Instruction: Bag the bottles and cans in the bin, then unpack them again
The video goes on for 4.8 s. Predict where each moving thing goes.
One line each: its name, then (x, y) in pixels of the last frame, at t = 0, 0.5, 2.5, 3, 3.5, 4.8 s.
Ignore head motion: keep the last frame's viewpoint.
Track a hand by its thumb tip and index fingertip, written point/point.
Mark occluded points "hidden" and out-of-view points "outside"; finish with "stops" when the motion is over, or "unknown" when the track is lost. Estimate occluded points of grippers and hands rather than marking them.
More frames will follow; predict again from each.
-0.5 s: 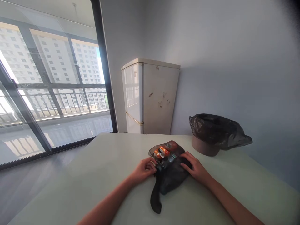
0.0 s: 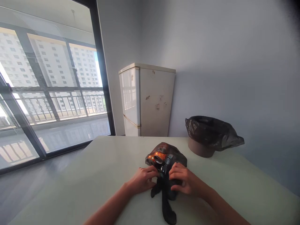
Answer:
black plastic bag: (168, 170) (167, 168) (167, 162) (166, 162) (166, 163) (172, 180)
clear bottle with teal cap: hidden hidden (169, 168) (169, 166) (171, 167) (172, 178)
orange soda can: (157, 159) (156, 160) (156, 165) (157, 166) (158, 167) (158, 169)
left hand: (152, 182)/(160, 178) (154, 180)/(160, 179) (149, 178)/(146, 177) (148, 181)/(147, 173) (145, 181)/(149, 175) (143, 165)/(150, 164)
right hand: (172, 188)/(171, 181) (173, 183)/(176, 189) unknown

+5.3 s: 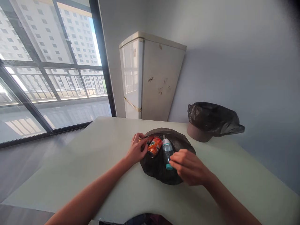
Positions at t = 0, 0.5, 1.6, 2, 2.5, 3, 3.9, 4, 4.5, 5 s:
black plastic bag: (166, 157) (166, 155) (166, 162) (165, 158) (165, 158) (166, 158) (166, 162) (167, 162) (170, 162) (174, 162)
clear bottle with teal cap: (168, 153) (168, 153) (169, 155) (125, 122) (111, 123) stops
orange soda can: (155, 146) (155, 146) (154, 149) (154, 150) (156, 150) (162, 151) (134, 130) (130, 131) stops
left hand: (146, 145)/(151, 140) (141, 151)/(149, 138) (159, 169)/(160, 147) (129, 129)/(122, 125) (117, 129)/(108, 125) (129, 131)/(129, 127) (138, 135)/(132, 129) (134, 134)/(127, 129) (134, 135)/(127, 128) (147, 154)/(146, 156)
right hand: (178, 168)/(170, 168) (185, 152)/(176, 151) (185, 153)/(183, 147) (166, 159)/(157, 153) (171, 158)/(156, 149) (169, 156)/(158, 151) (169, 158)/(168, 160) (172, 158)/(171, 161) (174, 157)/(167, 150) (193, 148)/(189, 150)

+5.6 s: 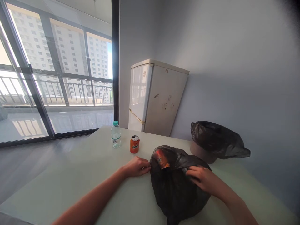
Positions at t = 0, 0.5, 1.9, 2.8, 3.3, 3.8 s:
clear bottle with teal cap: hidden hidden (194, 167) (194, 158) (220, 167) (209, 162)
right hand: (192, 177)/(188, 180) (195, 176)/(197, 174) (199, 160)/(202, 159) (193, 159)/(197, 151) (224, 167)/(232, 158) (227, 166)/(214, 148)

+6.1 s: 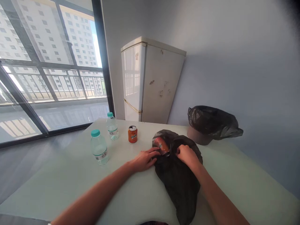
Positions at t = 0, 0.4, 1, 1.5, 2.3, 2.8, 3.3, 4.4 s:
black plastic bag: (179, 173) (175, 171) (174, 172) (175, 172) (175, 170) (175, 171) (176, 168) (168, 169)
orange soda can: (161, 145) (161, 145) (161, 145) (161, 145) (161, 145) hidden hidden (199, 201)
left hand: (155, 160)/(161, 156) (154, 162)/(162, 160) (152, 155)/(158, 152) (152, 153)/(160, 149) (152, 152)/(156, 142) (152, 151)/(156, 142) (145, 145)/(149, 139) (145, 144)/(148, 139)
right hand: (177, 153)/(177, 155) (170, 149)/(169, 146) (169, 151)/(161, 146) (166, 149)/(164, 148) (167, 150)/(164, 147) unknown

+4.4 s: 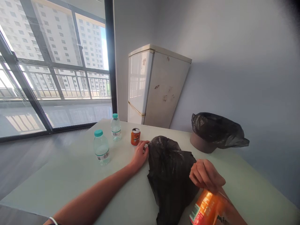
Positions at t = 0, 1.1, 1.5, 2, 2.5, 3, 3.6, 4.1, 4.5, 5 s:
orange soda can: (206, 209) (165, 152) (159, 149) (150, 142) (155, 146) (162, 155) (162, 156) (160, 157) (157, 160) (157, 155)
left hand: (147, 147)/(151, 143) (156, 156)/(161, 147) (152, 150)/(160, 146) (143, 140)/(154, 143) (147, 143)/(158, 146) (154, 151)/(164, 149) (155, 151)/(164, 149) (156, 160)/(164, 153) (156, 162)/(162, 155) (157, 158)/(157, 149)
right hand: (208, 178)/(213, 187) (171, 155)/(171, 141) (169, 156)/(170, 142) (169, 154)/(168, 147) (168, 156)/(166, 147) (166, 159)/(165, 146) (166, 159)/(166, 147) (161, 164)/(162, 149) (156, 169)/(156, 151) (158, 163)/(160, 146)

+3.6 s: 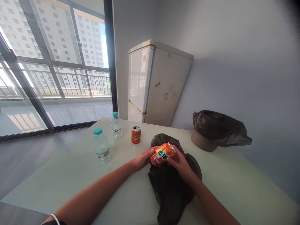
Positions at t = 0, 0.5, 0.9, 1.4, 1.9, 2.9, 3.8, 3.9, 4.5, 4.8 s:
orange soda can: (163, 154) (161, 156) (158, 158) (157, 154) (153, 156) (141, 150) hidden hidden hidden hidden
left hand: (156, 150)/(165, 148) (157, 159)/(165, 151) (157, 160)/(163, 154) (157, 156)/(158, 147) (158, 158)/(158, 148) (139, 141)/(143, 141) (137, 141)/(141, 141) (138, 140)/(140, 141) (139, 139)/(140, 140) (140, 139)/(142, 138)
right hand: (167, 157)/(166, 145) (162, 163)/(163, 147) (157, 168)/(157, 150) (158, 162)/(160, 145) (157, 164)/(155, 150) (160, 162)/(157, 151) (161, 162)/(157, 154) stops

